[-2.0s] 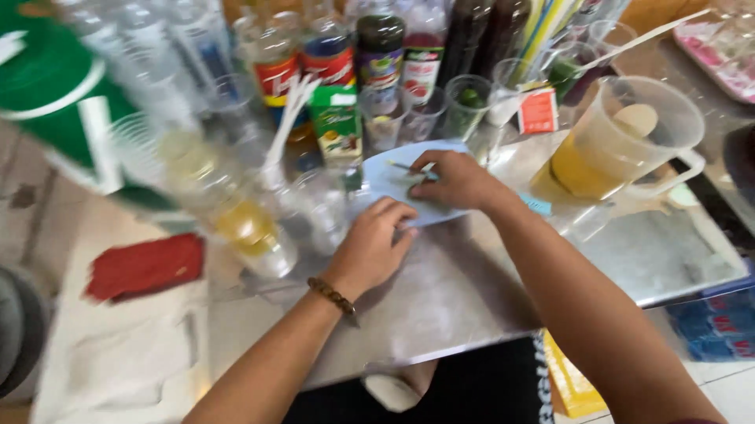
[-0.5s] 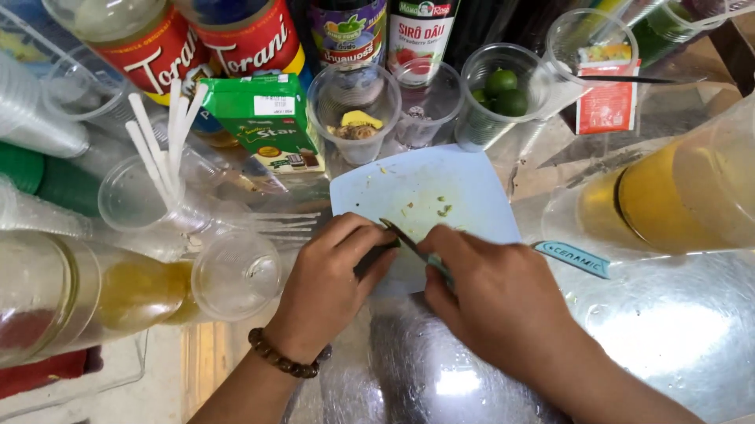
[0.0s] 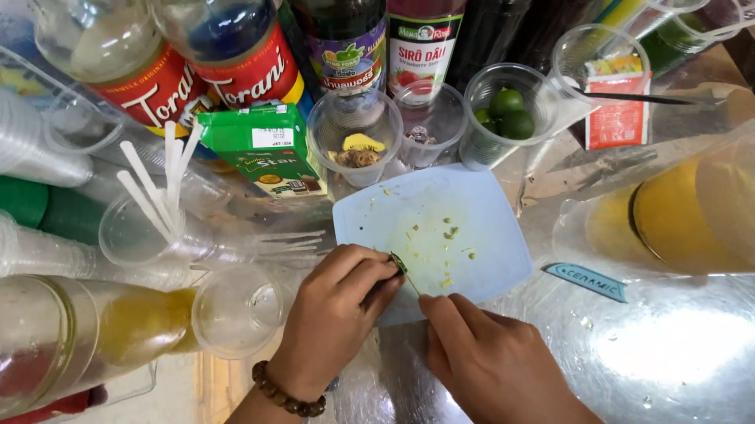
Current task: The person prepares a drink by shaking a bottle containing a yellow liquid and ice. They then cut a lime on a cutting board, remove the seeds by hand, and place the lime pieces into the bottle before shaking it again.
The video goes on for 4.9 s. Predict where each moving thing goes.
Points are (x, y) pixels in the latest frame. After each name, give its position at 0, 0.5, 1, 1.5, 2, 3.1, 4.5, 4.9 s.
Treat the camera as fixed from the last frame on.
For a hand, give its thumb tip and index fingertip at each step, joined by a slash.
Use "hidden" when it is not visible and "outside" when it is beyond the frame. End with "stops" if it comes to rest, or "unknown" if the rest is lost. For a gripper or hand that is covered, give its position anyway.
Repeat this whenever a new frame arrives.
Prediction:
small knife with teal handle: (422, 297) (419, 293) (422, 293) (418, 289) (416, 292) (413, 282) (416, 291) (418, 298)
small green lime: (394, 263) (395, 262) (395, 262) (392, 264) (388, 268) (383, 275) stops
right hand: (440, 323)/(431, 312) (437, 320)/(424, 302) (441, 325)/(431, 307) (434, 323)/(425, 305) (431, 326)/(423, 305) (419, 315)/(418, 291) (420, 321)/(419, 300) (423, 325)/(419, 299)

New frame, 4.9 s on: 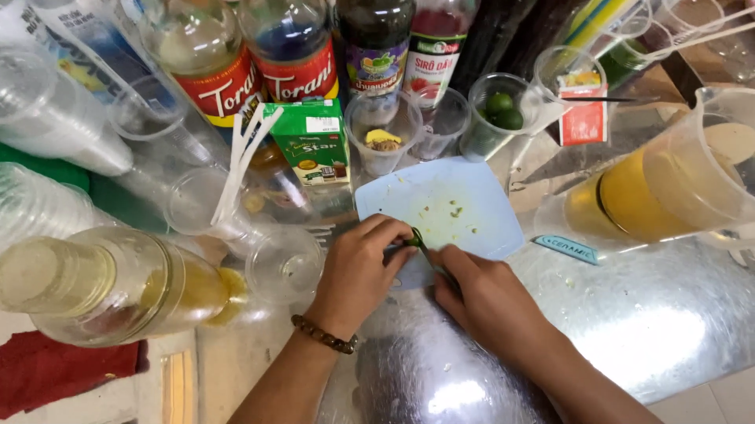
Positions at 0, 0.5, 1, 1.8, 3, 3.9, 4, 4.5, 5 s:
small knife with teal handle: (433, 263) (434, 264) (436, 274) (433, 270) (429, 271) (438, 287) (446, 292) (502, 250) (495, 224)
small green lime: (408, 239) (410, 238) (411, 239) (410, 241) (409, 241) (408, 247) (407, 244) (401, 227) (402, 220)
left hand: (415, 249)/(411, 240) (414, 249)/(412, 239) (414, 246)/(415, 232) (416, 253)/(413, 240) (412, 251)/(413, 241) (402, 262)/(419, 218) (412, 256)/(417, 221) (435, 257)/(431, 237) (435, 252)/(434, 233)
right hand: (438, 284)/(433, 263) (438, 285)/(430, 264) (448, 302)/(440, 283) (434, 288)/(434, 272) (431, 289)/(435, 277) (444, 315)/(446, 301) (450, 314)/(445, 292) (511, 261)/(496, 243) (509, 227)/(496, 219)

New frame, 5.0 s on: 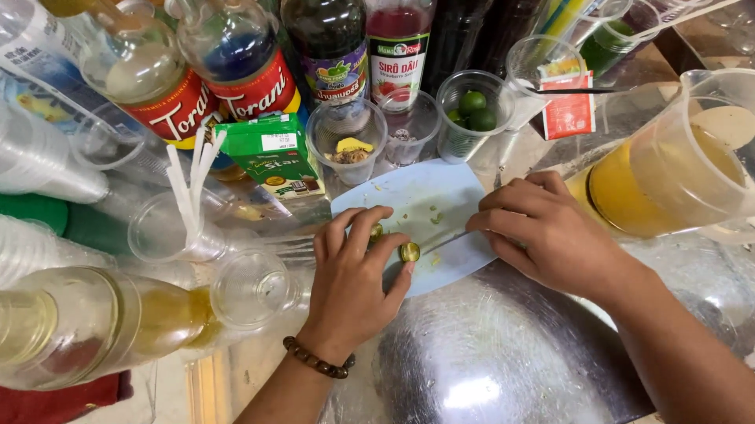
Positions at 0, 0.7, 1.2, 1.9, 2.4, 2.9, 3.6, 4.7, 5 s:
small knife with teal handle: (470, 231) (454, 239) (453, 247) (457, 247) (457, 248) (466, 250) (464, 265) (463, 238) (457, 237)
left hand: (409, 263)/(408, 243) (410, 265)/(401, 249) (405, 266)/(402, 250) (404, 266)/(404, 253) (411, 263)/(409, 255) (408, 263)/(408, 260) (407, 263)/(398, 255) (402, 260)/(409, 255) (404, 261)/(410, 262)
right hand: (484, 234)/(471, 225) (462, 236)/(450, 231) (465, 254)/(454, 243) (467, 254)/(457, 244) (465, 257)/(453, 246) (475, 262)/(472, 255) (472, 272)/(465, 263) (471, 236)/(459, 236) (455, 238)/(449, 238)

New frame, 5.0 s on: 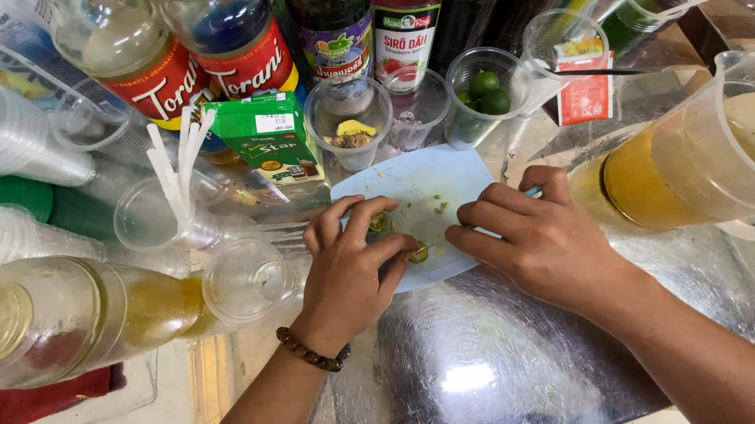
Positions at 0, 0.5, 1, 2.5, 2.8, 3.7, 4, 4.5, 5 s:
small knife with teal handle: (465, 230) (464, 230) (465, 232) (458, 238) (458, 238) (467, 279) (465, 268) stops
cut lime slice: (418, 252) (418, 253) (417, 253) (419, 253) (420, 254) (415, 267) stops
right hand: (462, 230)/(455, 231) (462, 227)/(457, 234) (475, 225)/(464, 231) (472, 224)/(467, 242) (473, 229)/(460, 238) (479, 286)/(473, 277) (483, 264)/(480, 277) (480, 262)/(479, 278) (477, 260)/(482, 277)

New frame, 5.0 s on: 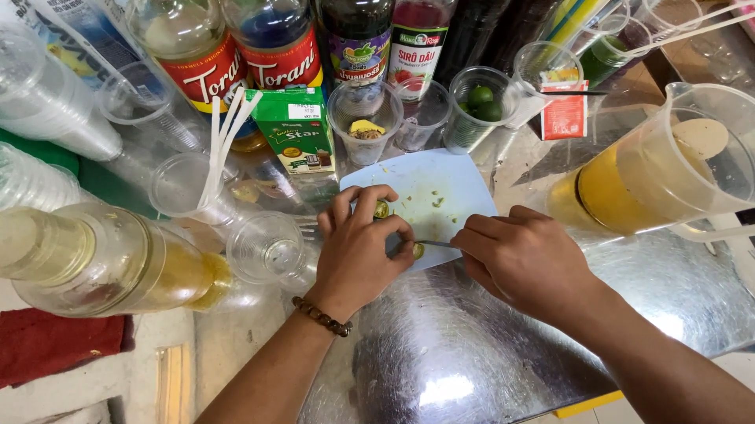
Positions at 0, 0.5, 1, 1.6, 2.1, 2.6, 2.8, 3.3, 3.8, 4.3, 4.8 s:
small knife with teal handle: (455, 246) (450, 247) (449, 250) (465, 249) (461, 246) (464, 245) (463, 242) (475, 245) (475, 246) (471, 253) (480, 249)
cut lime slice: (416, 250) (416, 250) (423, 250) (434, 248) (434, 243) (429, 247) (431, 255) (439, 249) stops
left hand: (407, 248)/(403, 244) (406, 248)/(403, 246) (406, 250)/(404, 247) (419, 250)/(411, 245) (410, 259)/(409, 255) (404, 261)/(413, 253) (405, 264)/(408, 253) (418, 257)/(419, 247) (419, 262)/(414, 257) (418, 261)/(410, 256) (412, 263)/(402, 257)
right hand: (468, 242)/(472, 257) (467, 248)/(468, 261) (479, 251)/(476, 266) (484, 243)/(482, 259) (486, 241)/(483, 256) (487, 242)/(485, 257) (490, 237)/(485, 254) (480, 246)/(494, 259) (481, 245)/(493, 261) (472, 256)/(483, 266) (481, 253)/(490, 261)

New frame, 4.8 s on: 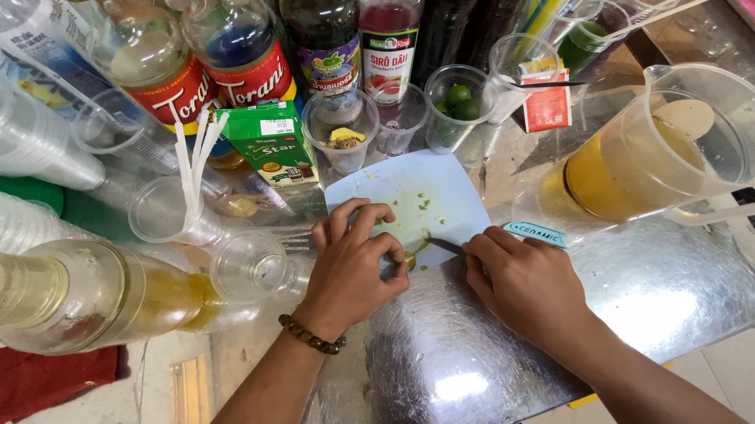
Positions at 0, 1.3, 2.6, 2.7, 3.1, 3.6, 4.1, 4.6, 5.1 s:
small knife with teal handle: (465, 251) (460, 258) (489, 235) (481, 229) (486, 233) (493, 238) (493, 238) (493, 238) hidden
cut lime slice: (408, 261) (401, 260) (413, 242) (413, 242) (413, 242) (413, 242) (413, 242) (413, 242) hidden
thin strip of lime peel: (425, 237) (425, 237) (400, 241) (401, 242) (401, 241) (398, 220) (393, 221) (409, 236) (412, 243)
left hand: (401, 269)/(391, 264) (403, 266)/(404, 263) (399, 243)/(401, 238) (400, 245)/(400, 239) (402, 248)/(402, 240) (395, 232)/(388, 225) (387, 223)/(380, 227) (407, 242)/(410, 245) (406, 235)/(401, 241)
right hand: (469, 254)/(479, 261) (461, 264)/(466, 260) (489, 243)/(484, 223) (476, 240)/(473, 217) (430, 236)/(431, 234) (408, 218)/(410, 215) (403, 221)/(401, 219) (413, 202)/(412, 247) (413, 237)/(416, 244)

